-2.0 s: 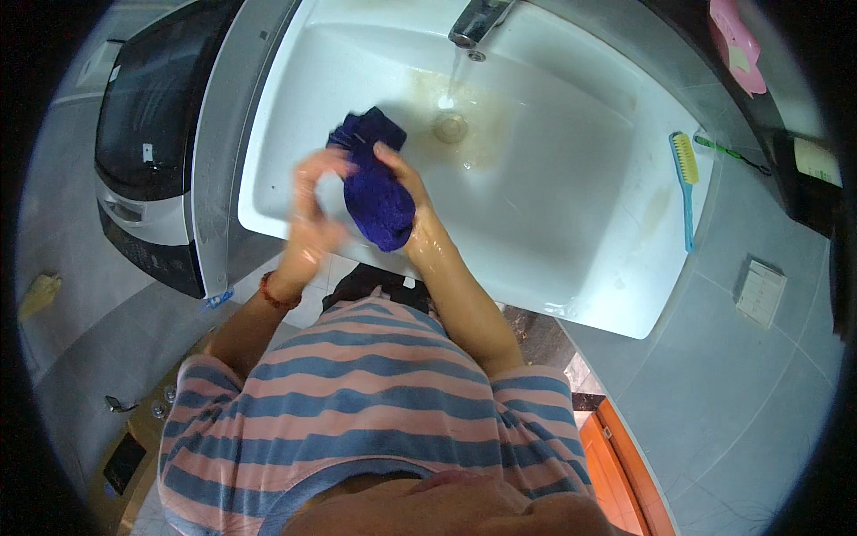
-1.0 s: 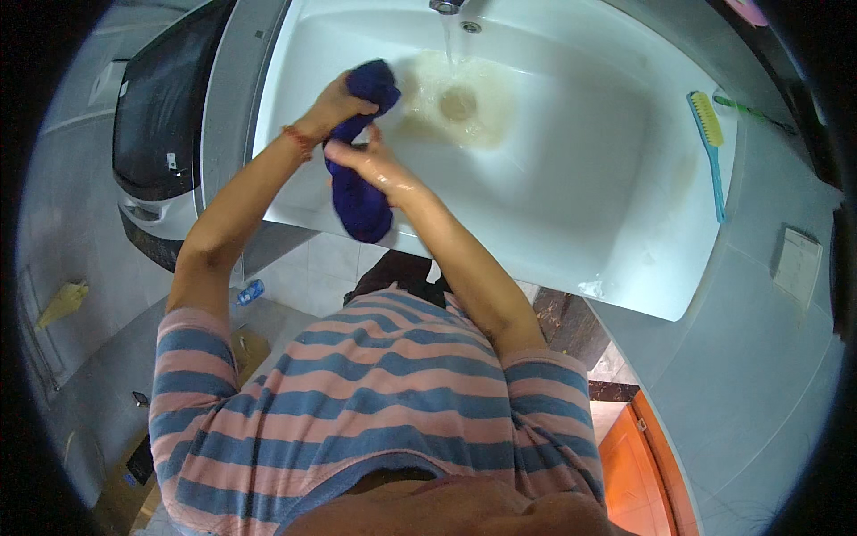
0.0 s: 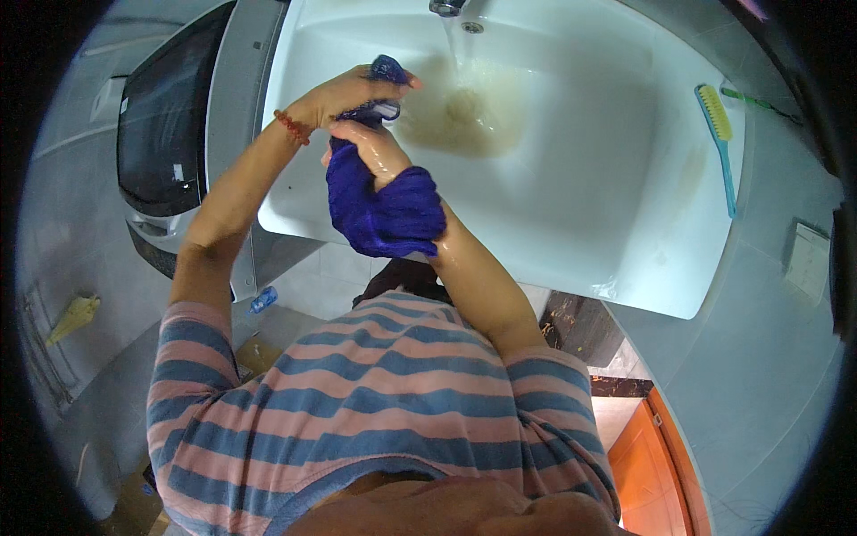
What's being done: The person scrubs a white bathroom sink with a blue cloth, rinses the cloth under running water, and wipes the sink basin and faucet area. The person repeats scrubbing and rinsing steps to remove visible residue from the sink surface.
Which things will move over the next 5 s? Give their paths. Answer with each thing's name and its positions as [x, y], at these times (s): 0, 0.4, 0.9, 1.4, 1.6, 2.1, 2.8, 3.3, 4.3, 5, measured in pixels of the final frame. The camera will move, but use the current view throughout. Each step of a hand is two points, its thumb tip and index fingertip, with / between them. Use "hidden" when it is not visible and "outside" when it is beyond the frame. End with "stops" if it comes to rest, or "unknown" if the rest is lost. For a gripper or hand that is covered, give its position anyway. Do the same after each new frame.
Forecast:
dark blue sock-like cloth: [364, 181] [367, 191] [400, 191] [442, 142] [415, 150] [339, 148] [599, 363] [579, 455] [575, 400] [572, 391]
left hand: [407, 89]/[408, 92] [405, 130]/[397, 126] [396, 240]/[468, 160] [387, 83]/[367, 94] [395, 86]/[388, 93] [403, 116]/[395, 109] [505, 345]/[549, 305] [445, 104]/[449, 88] [468, 97]/[476, 89] [457, 104]/[464, 98]
right hand: [338, 121]/[334, 136] [335, 139]/[343, 127] [376, 124]/[360, 130] [507, 128]/[498, 117] [409, 176]/[426, 112] [283, 203]/[273, 192] [655, 372]/[646, 355] [610, 475]/[611, 460] [621, 430]/[625, 411] [623, 419]/[621, 399]

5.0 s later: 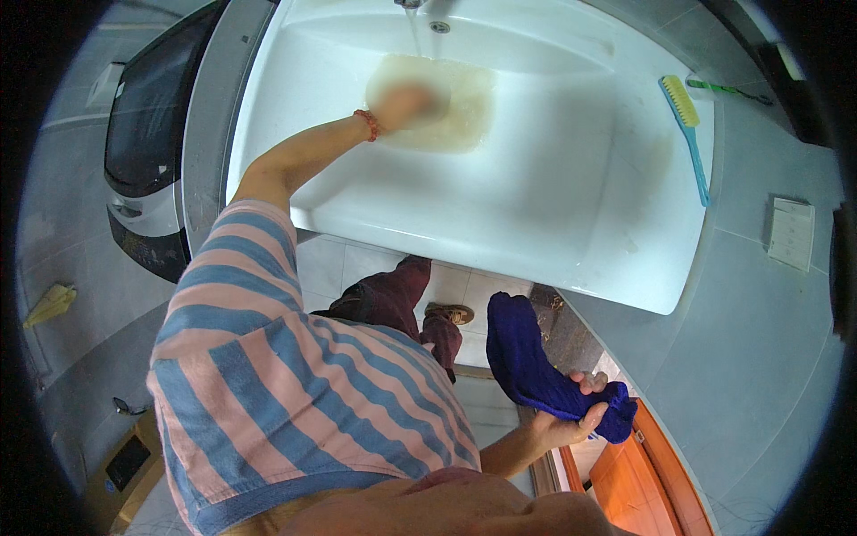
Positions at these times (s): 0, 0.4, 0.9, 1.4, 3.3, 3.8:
dark blue sock-like cloth: [546, 383] [547, 383] [545, 372] stops
left hand: [427, 106]/[434, 100] [423, 110]/[432, 102] outside outside [404, 78]/[410, 58] [433, 131]/[439, 101]
right hand: [606, 410]/[602, 391] [602, 406]/[599, 387] [601, 388]/[602, 374] [593, 382]/[598, 364] stops

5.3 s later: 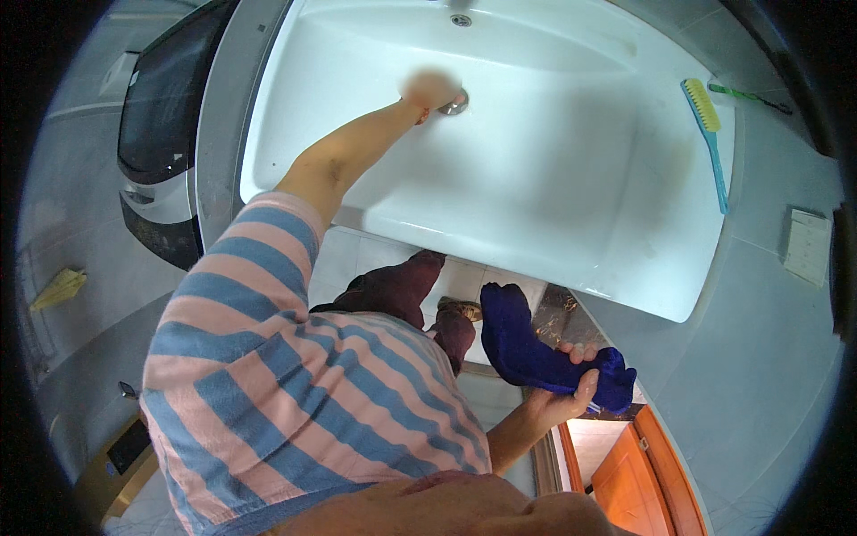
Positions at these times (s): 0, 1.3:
dark blue sock-like cloth: [542, 363] [545, 388]
left hand: [463, 101]/[448, 96] outside
right hand: [592, 375]/[602, 357] [585, 402]/[598, 384]

